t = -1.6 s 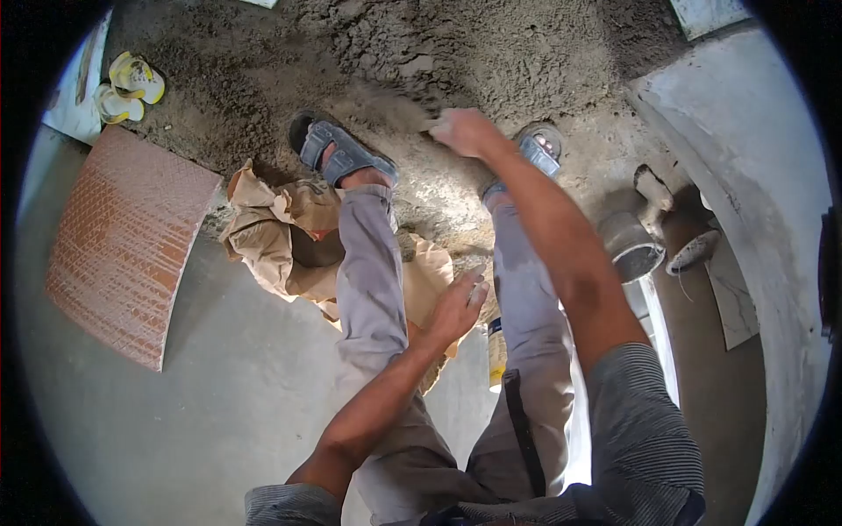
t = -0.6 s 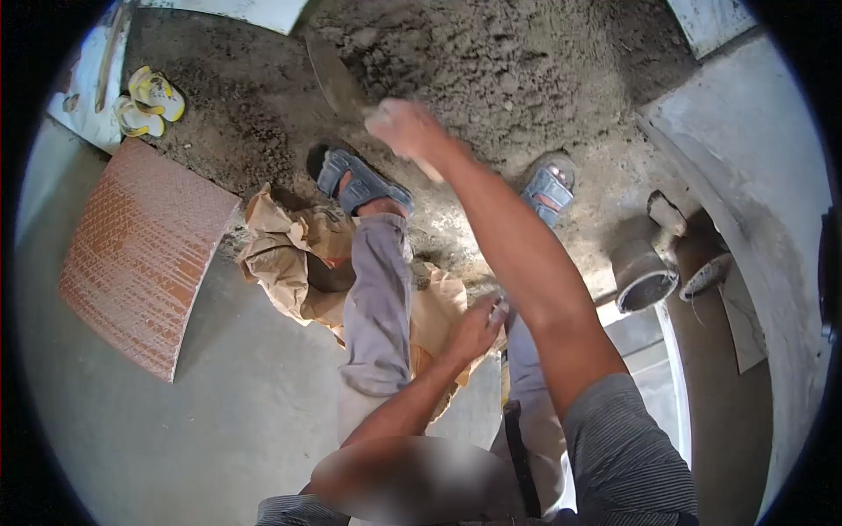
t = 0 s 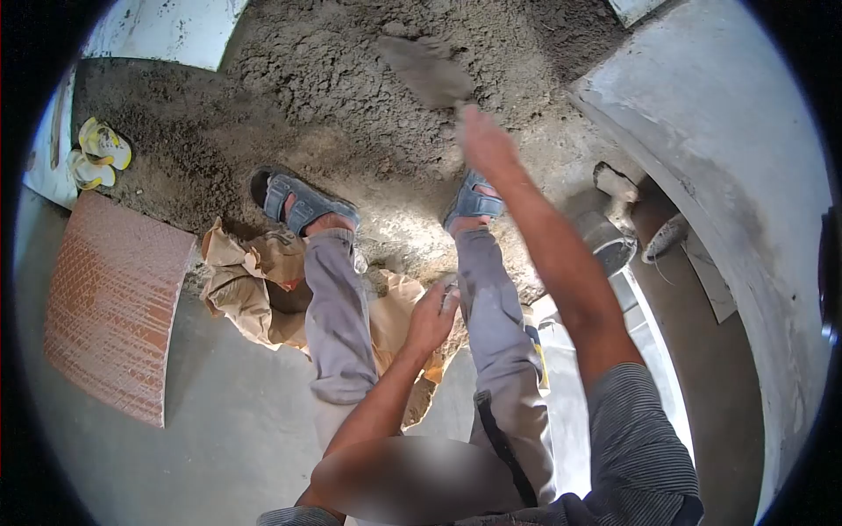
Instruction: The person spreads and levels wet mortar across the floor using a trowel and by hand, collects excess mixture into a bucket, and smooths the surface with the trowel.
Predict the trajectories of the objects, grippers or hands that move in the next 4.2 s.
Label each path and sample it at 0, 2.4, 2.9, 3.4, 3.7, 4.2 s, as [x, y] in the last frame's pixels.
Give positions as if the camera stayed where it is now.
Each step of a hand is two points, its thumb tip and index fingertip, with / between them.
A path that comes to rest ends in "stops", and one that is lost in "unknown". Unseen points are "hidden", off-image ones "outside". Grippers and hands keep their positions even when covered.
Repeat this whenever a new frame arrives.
steel trowel with wooden handle: [434, 82] [612, 213] [555, 169] [588, 26] [574, 57] [578, 225]
left hand: [458, 290]/[454, 278] [444, 292]/[439, 276] [450, 290]/[446, 278] [443, 278]/[437, 266] [436, 274]/[429, 260] [386, 295]/[381, 291]
right hand: [462, 124]/[472, 114] [583, 211]/[589, 200] [524, 202]/[539, 196] [552, 41]/[552, 48] [556, 70]/[538, 73] [552, 276]/[566, 257]

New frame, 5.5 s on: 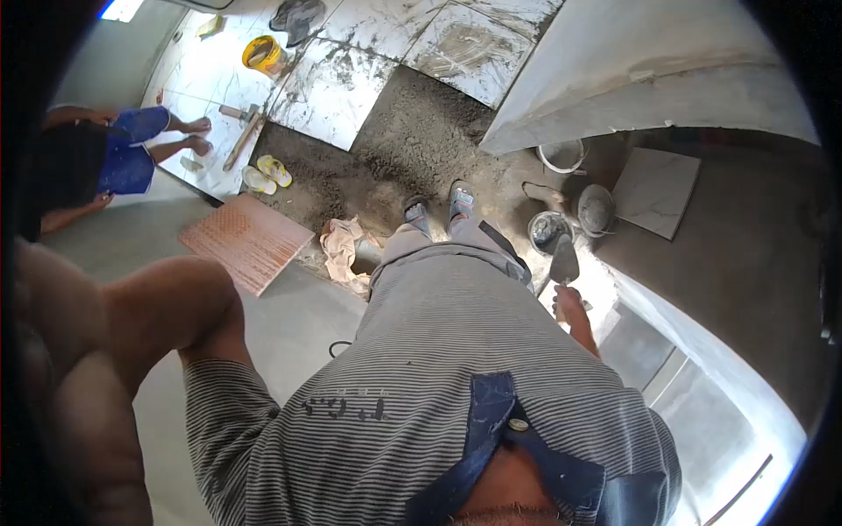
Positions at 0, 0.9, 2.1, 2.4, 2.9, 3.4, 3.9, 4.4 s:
steel trowel with wooden handle: [563, 266] [564, 217] [638, 277] [602, 288] [650, 216] [656, 172] [632, 115] [631, 128]
right hand: [554, 283]/[555, 289] [556, 250]/[557, 249] [627, 287]/[626, 287] [593, 303]/[591, 306] [638, 231]/[636, 233] [643, 183]/[647, 184] [630, 125]/[629, 127] [633, 139]/[635, 140]

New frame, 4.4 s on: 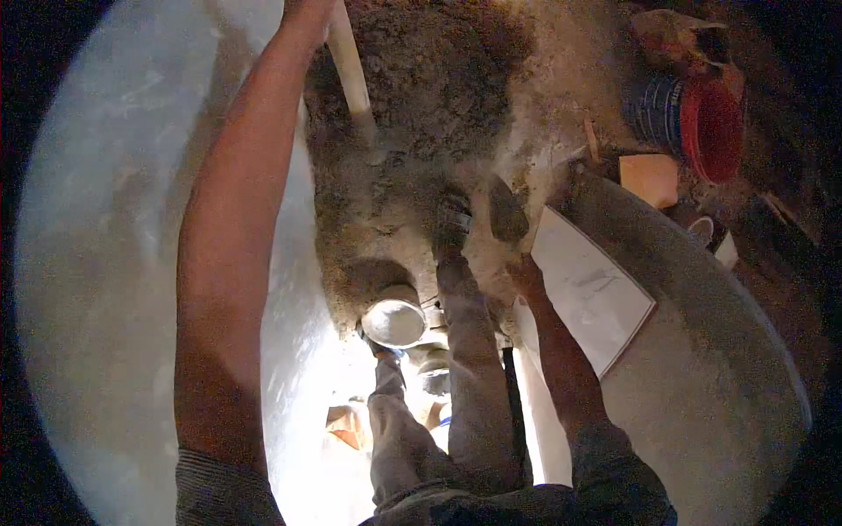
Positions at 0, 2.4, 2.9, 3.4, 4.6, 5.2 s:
steel trowel with wooden handle: [509, 220] hidden hidden [469, 187] [486, 122] [491, 93]
white plastic bucket: [393, 320] [393, 320] [393, 320] [393, 320] [404, 198] [407, 197]

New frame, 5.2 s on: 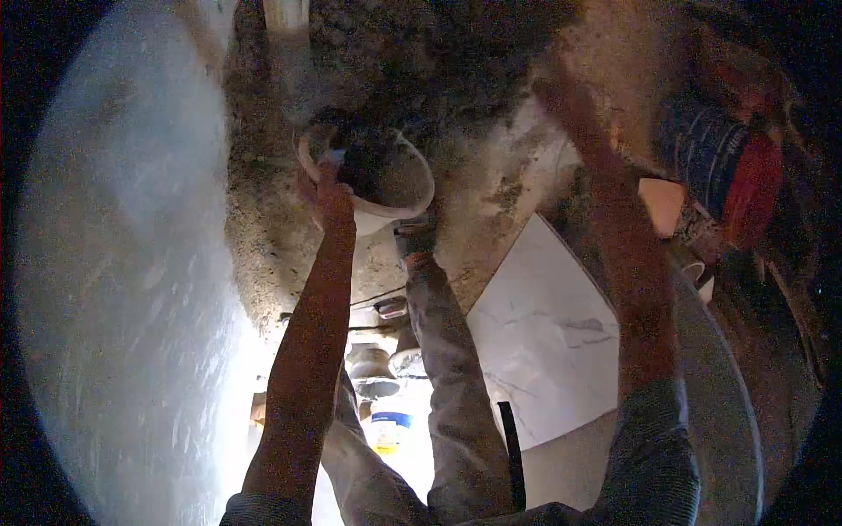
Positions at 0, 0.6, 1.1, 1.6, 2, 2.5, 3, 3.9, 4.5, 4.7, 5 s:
steel trowel with wooden handle: [537, 55] [467, 149] [471, 105] [559, 57] [438, 163] [499, 59] [445, 164] [414, 166] [435, 159] [427, 170] [400, 210]
white plastic bucket: [368, 174] [360, 171] [357, 170] [363, 168] [364, 173] [361, 171] [362, 168] [360, 171] [349, 178] [353, 180] [345, 189]
left hand: [340, 183]/[321, 165] [320, 151]/[305, 151] [327, 150]/[307, 151] [322, 150]/[314, 149] [327, 154]/[312, 150] [324, 148]/[308, 146] [316, 150]/[304, 149] [319, 148]/[309, 157] [336, 148]/[308, 150] [337, 154]/[314, 149] [322, 194]/[304, 179]
right hand: [530, 83]/[540, 52] [494, 164]/[491, 136] [481, 124]/[491, 100] [535, 105]/[543, 79] [457, 178]/[459, 159] [493, 93]/[498, 79] [470, 182]/[476, 139] [452, 205]/[453, 169] [450, 180]/[446, 151] [446, 198]/[438, 173] [413, 246]/[410, 217]

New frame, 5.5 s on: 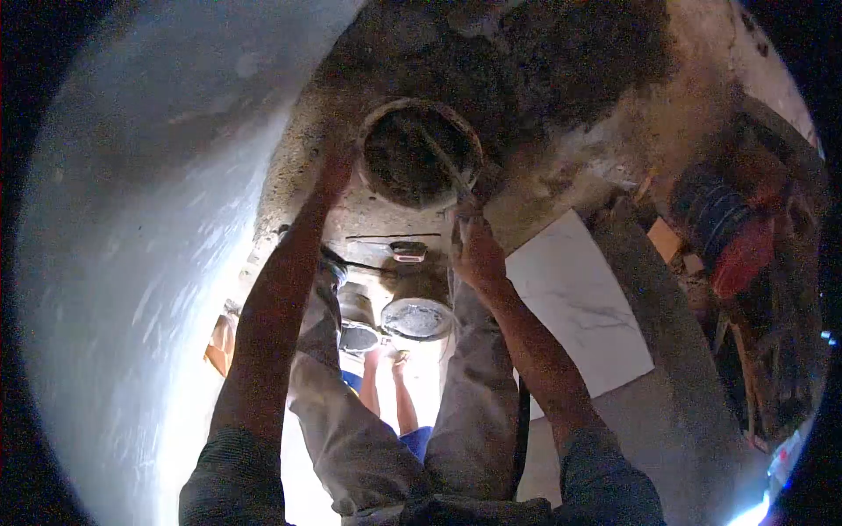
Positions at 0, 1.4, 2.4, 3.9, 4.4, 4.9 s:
steel trowel with wooden handle: [445, 160] [374, 339] [199, 444] [102, 408] [136, 239] [134, 262]
white plastic bucket: [420, 154] [299, 324] [250, 414] [157, 381] [182, 254] [183, 289]
left hand: [358, 147]/[355, 132] [293, 391]/[268, 370] [219, 453]/[235, 448] [145, 336]/[157, 332] [156, 266]/[170, 262] [161, 303]/[175, 301]
right hand: [460, 238]/[469, 207] [660, 306]/[665, 279] [231, 469]/[224, 456] [121, 444]/[123, 431] [150, 267]/[155, 255] [149, 297]/[152, 278]

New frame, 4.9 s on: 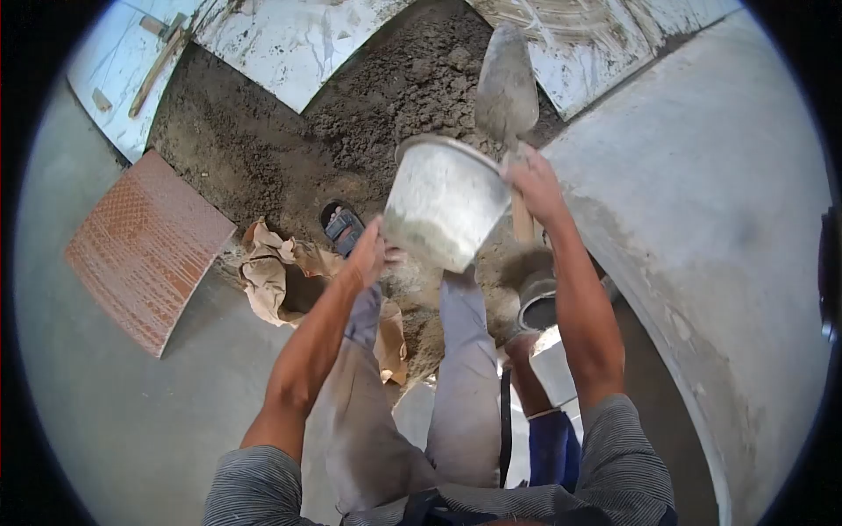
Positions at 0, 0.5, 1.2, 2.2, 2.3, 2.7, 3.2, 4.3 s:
steel trowel with wooden handle: [507, 103] [511, 271] [511, 233] [435, 150] [413, 166] [434, 113] [482, 79] [503, 94]
white plastic bucket: [445, 203] [492, 285] [547, 266] stops
left hand: [384, 215]/[402, 221] [372, 282]/[377, 279] [347, 205]/[347, 195] [394, 22]/[395, 11] [400, 23]/[401, 12] [397, 27]/[398, 14] [407, 32]/[406, 16] [350, 28]/[353, 12]
right hand: [505, 168]/[510, 147] [510, 331]/[518, 305] [512, 268]/[520, 262] [458, 179]/[467, 170] [449, 185]/[457, 176] [456, 141]/[465, 137] [490, 103]/[497, 108] [492, 99]/[484, 104]

